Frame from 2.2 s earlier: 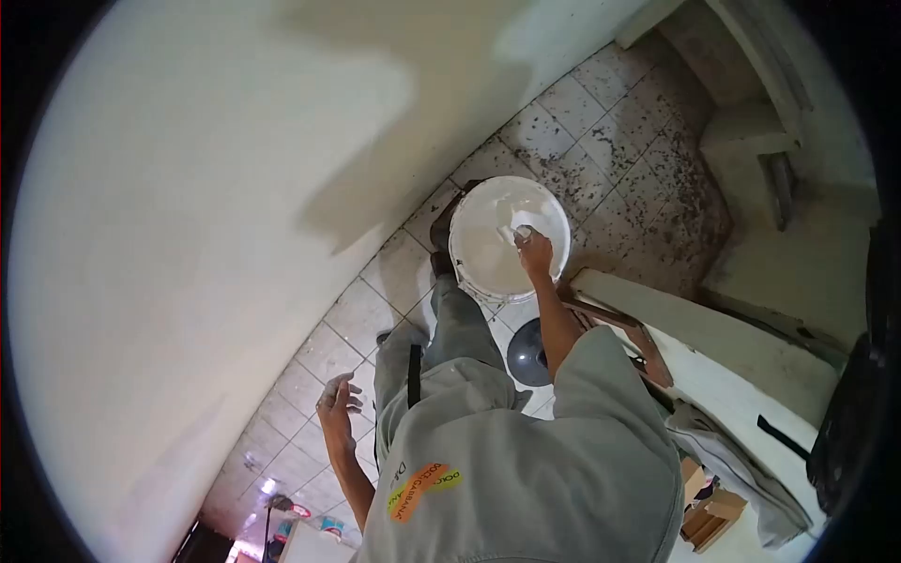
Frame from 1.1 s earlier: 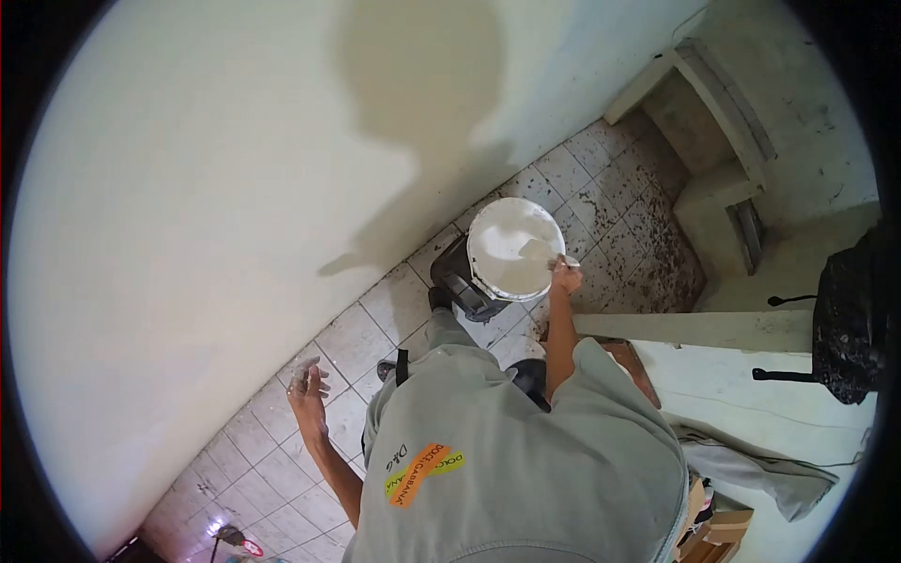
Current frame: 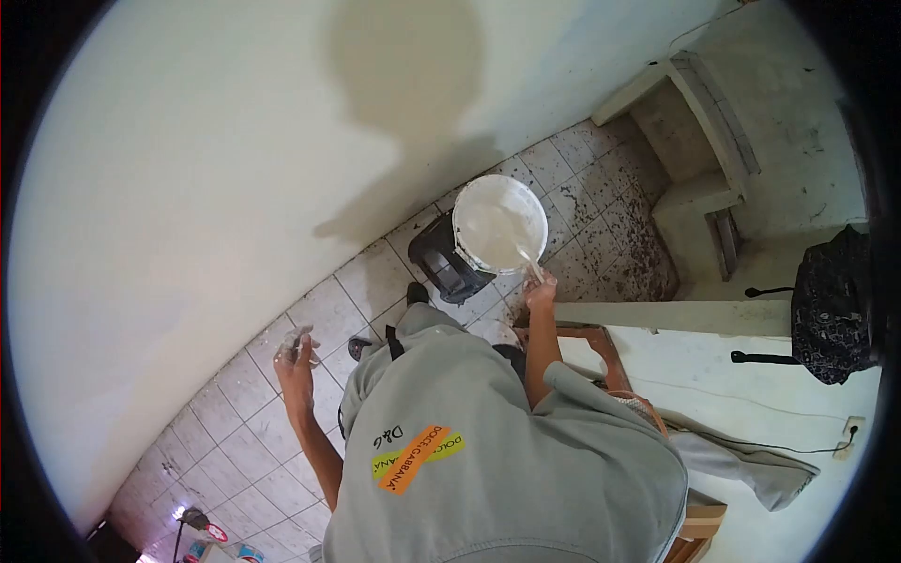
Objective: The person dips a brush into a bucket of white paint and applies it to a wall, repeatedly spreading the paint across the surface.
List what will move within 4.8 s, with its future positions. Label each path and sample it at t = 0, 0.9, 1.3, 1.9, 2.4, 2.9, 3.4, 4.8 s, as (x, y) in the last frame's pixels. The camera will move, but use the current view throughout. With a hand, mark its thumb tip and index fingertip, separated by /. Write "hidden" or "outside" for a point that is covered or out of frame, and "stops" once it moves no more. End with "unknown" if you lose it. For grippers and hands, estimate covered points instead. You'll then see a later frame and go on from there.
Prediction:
white paintbrush: (528, 258) (520, 266) (515, 260) (518, 260) (521, 259) (515, 263) (512, 269) (359, 274)
left hand: (307, 334)/(310, 329) (399, 265)/(397, 262) (399, 248)/(397, 247) (402, 248)/(398, 246) (403, 251)/(400, 250) (403, 256)/(400, 253) (399, 260)/(395, 258) (327, 408)/(315, 389)
right hand: (543, 271)/(537, 266) (524, 282)/(520, 283) (519, 278)/(516, 278) (519, 284)/(518, 280) (524, 281)/(524, 284) (518, 285)/(518, 288) (526, 278)/(519, 285) (387, 284)/(379, 305)

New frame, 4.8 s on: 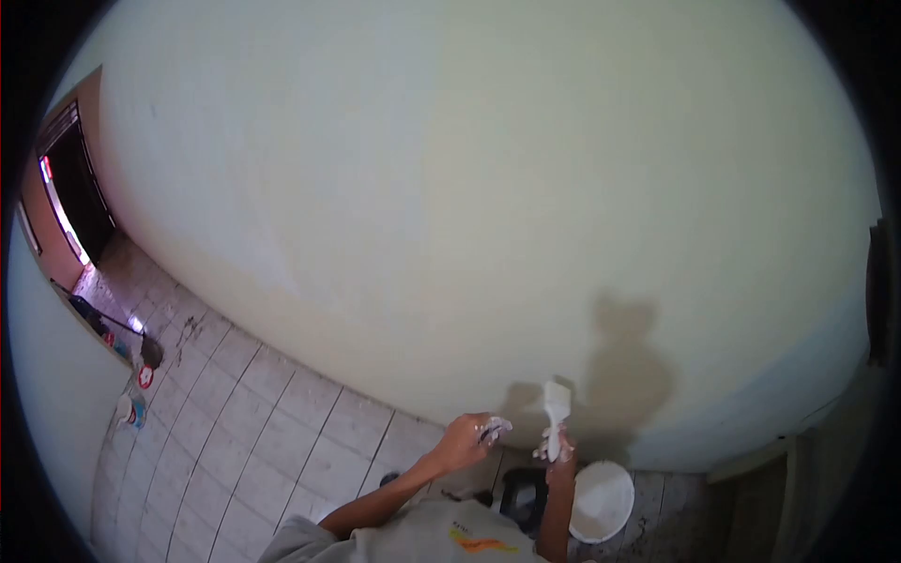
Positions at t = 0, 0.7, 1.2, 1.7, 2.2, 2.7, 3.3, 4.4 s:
white paintbrush: (558, 411) (416, 264) hidden hidden hidden hidden hidden hidden
left hand: (497, 439)/(507, 425) (409, 304)/(428, 283) unknown
right hand: (565, 427)/(548, 434) (430, 302)/(422, 336) (524, 133)/(514, 148) (533, 145)/(538, 148) (529, 144)/(528, 145) (531, 149)/(530, 153) (540, 145)/(543, 155) (539, 149)/(538, 150)

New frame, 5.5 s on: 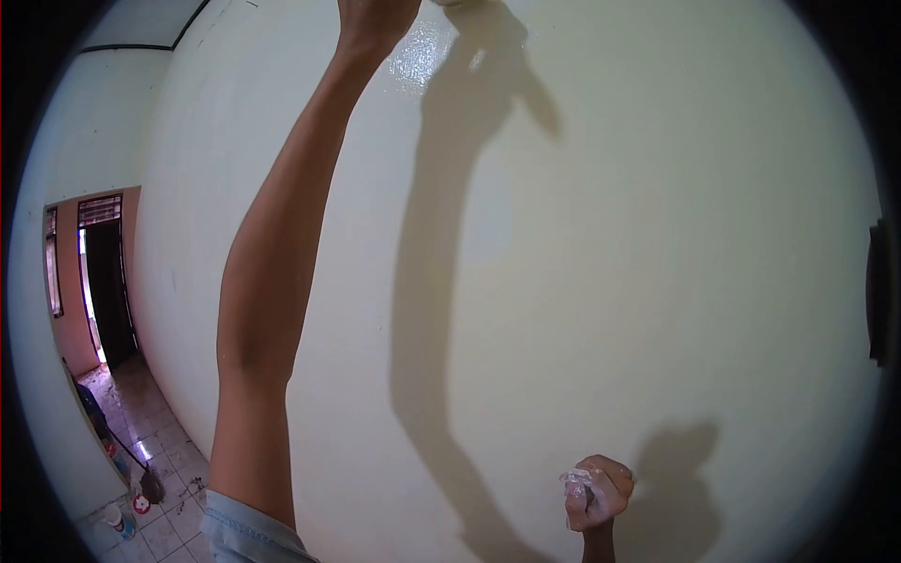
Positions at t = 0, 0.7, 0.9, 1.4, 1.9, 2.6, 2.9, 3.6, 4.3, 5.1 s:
white paintbrush: (450, 4) (414, 270) (423, 74) (423, 464) (417, 425) (409, 362) (443, 311) (439, 433) (437, 508) outside
left hand: outside (432, 265)/(438, 249) (424, 87)/(438, 75) (430, 462)/(442, 445) (396, 142)/(396, 125) (416, 374)/(420, 366) (417, 301)/(416, 295) (426, 323)/(431, 320) (442, 511)/(445, 499) outside
right hand: (574, 483)/(575, 478) (572, 482)/(576, 478) (572, 484)/(573, 478) (580, 480)/(577, 473) (587, 484)/(583, 476) (592, 468)/(589, 465) (591, 470)/(588, 468) (587, 471)/(583, 469) (582, 469)/(580, 465) (575, 484)/(571, 483)

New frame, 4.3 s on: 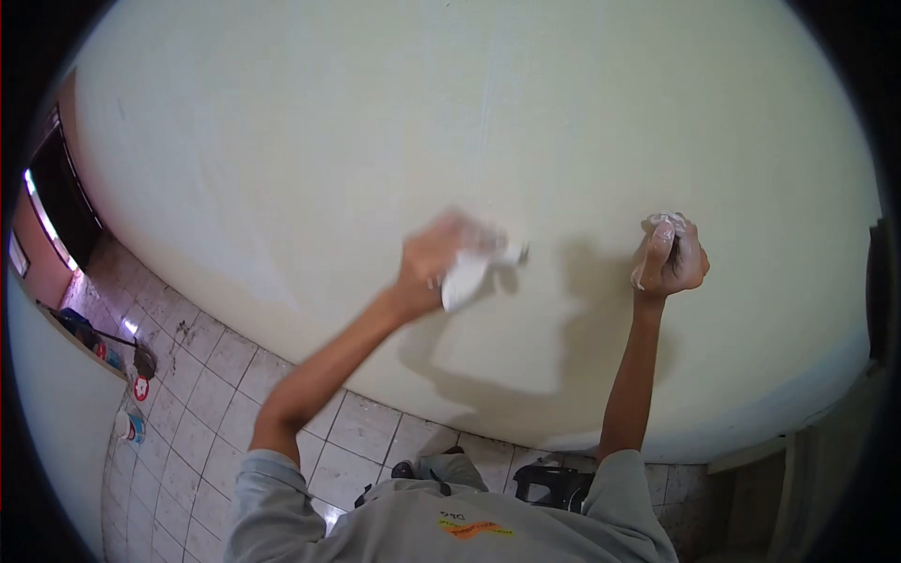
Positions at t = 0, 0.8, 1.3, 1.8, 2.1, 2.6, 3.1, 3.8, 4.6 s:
white paintbrush: (481, 259) (456, 381) (452, 419) (450, 408) (447, 387) (471, 283) (445, 389) (447, 248) (422, 316)
left hand: (486, 264)/(496, 244) (451, 392)/(459, 377) (446, 430)/(454, 414) (451, 414)/(452, 430) (449, 385)/(450, 395) (464, 307)/(465, 336) (443, 391)/(441, 405) (439, 280)/(442, 297) (420, 323)/(422, 343)
right hand: (667, 223)/(658, 221) (662, 238)/(653, 237) (448, 434)/(442, 448) (446, 431)/(443, 444) (468, 452)/(467, 458) (481, 452)/(476, 457) (488, 459)/(484, 462) stops

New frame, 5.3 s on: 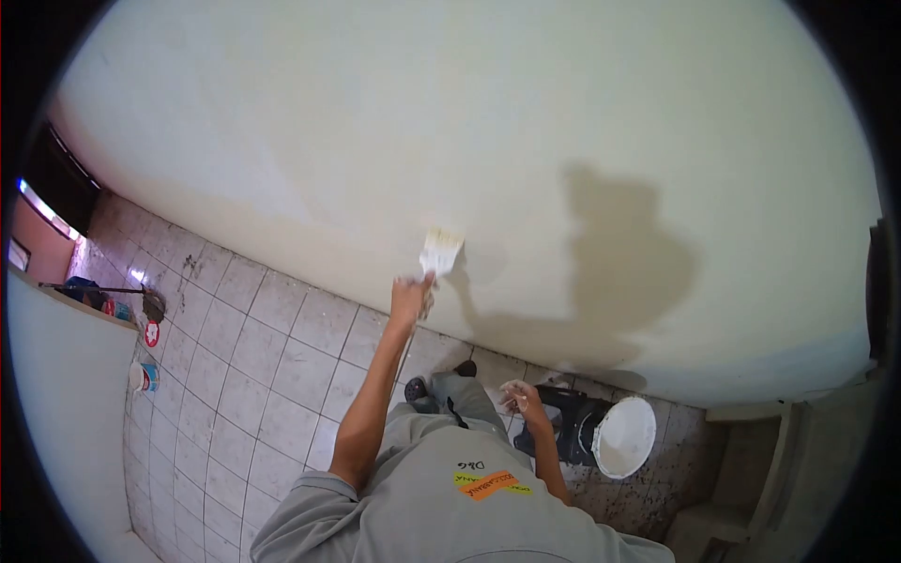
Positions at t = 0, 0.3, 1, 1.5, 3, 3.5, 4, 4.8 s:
white paintbrush: (438, 259) (418, 249) (407, 165) (443, 298) (513, 276) (611, 108) (492, 296) (563, 444)
left hand: (432, 270)/(431, 290) (416, 252)/(419, 269) (391, 188)/(397, 205) (438, 306)/(439, 315) (508, 280)/(507, 298) (595, 144)/(591, 158) (487, 300)/(487, 315) (541, 447)/(536, 452)
right hand: (509, 387)/(504, 390) (511, 377)/(506, 379) (514, 383)/(508, 385) (523, 374)/(516, 377) (583, 363)/(577, 366) (580, 361)/(573, 365) (572, 364)/(566, 366) (556, 462)/(547, 465)

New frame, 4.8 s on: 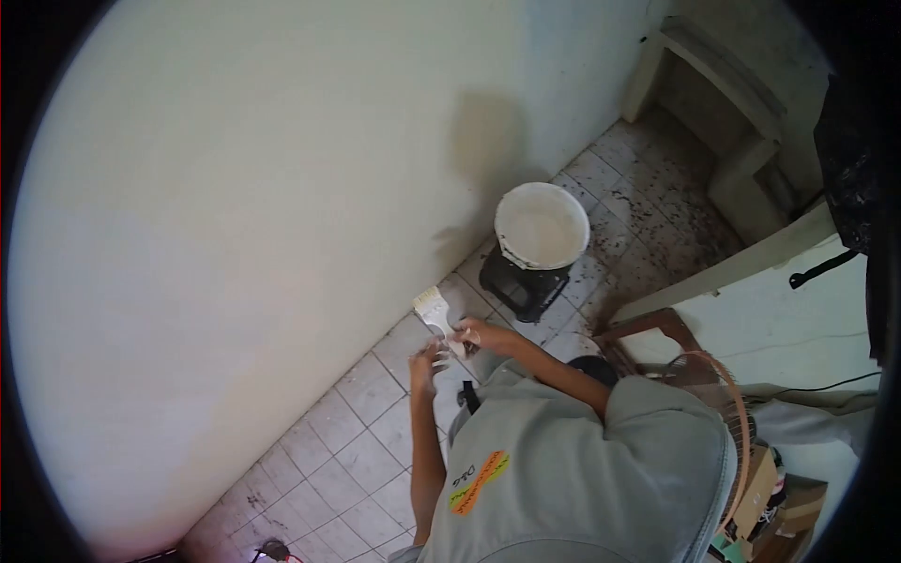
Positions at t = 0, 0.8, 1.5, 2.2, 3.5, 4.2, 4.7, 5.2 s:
white paintbrush: (438, 318) (543, 234) (544, 239) (541, 227) (560, 240) stops
left hand: (431, 339)/(442, 344) (431, 402)/(433, 404) (445, 425)/(441, 428) (440, 410)/(440, 411) (443, 404)/(444, 407) (442, 404)/(443, 408) (435, 416)/(436, 417) (434, 484)/(433, 480)
right hand: (449, 336)/(453, 343) (545, 233)/(548, 242) (546, 238)/(548, 245) (548, 228)/(549, 231) (568, 257)/(571, 256) (564, 260)/(569, 258) (563, 259)/(568, 261) (554, 261)/(559, 260)

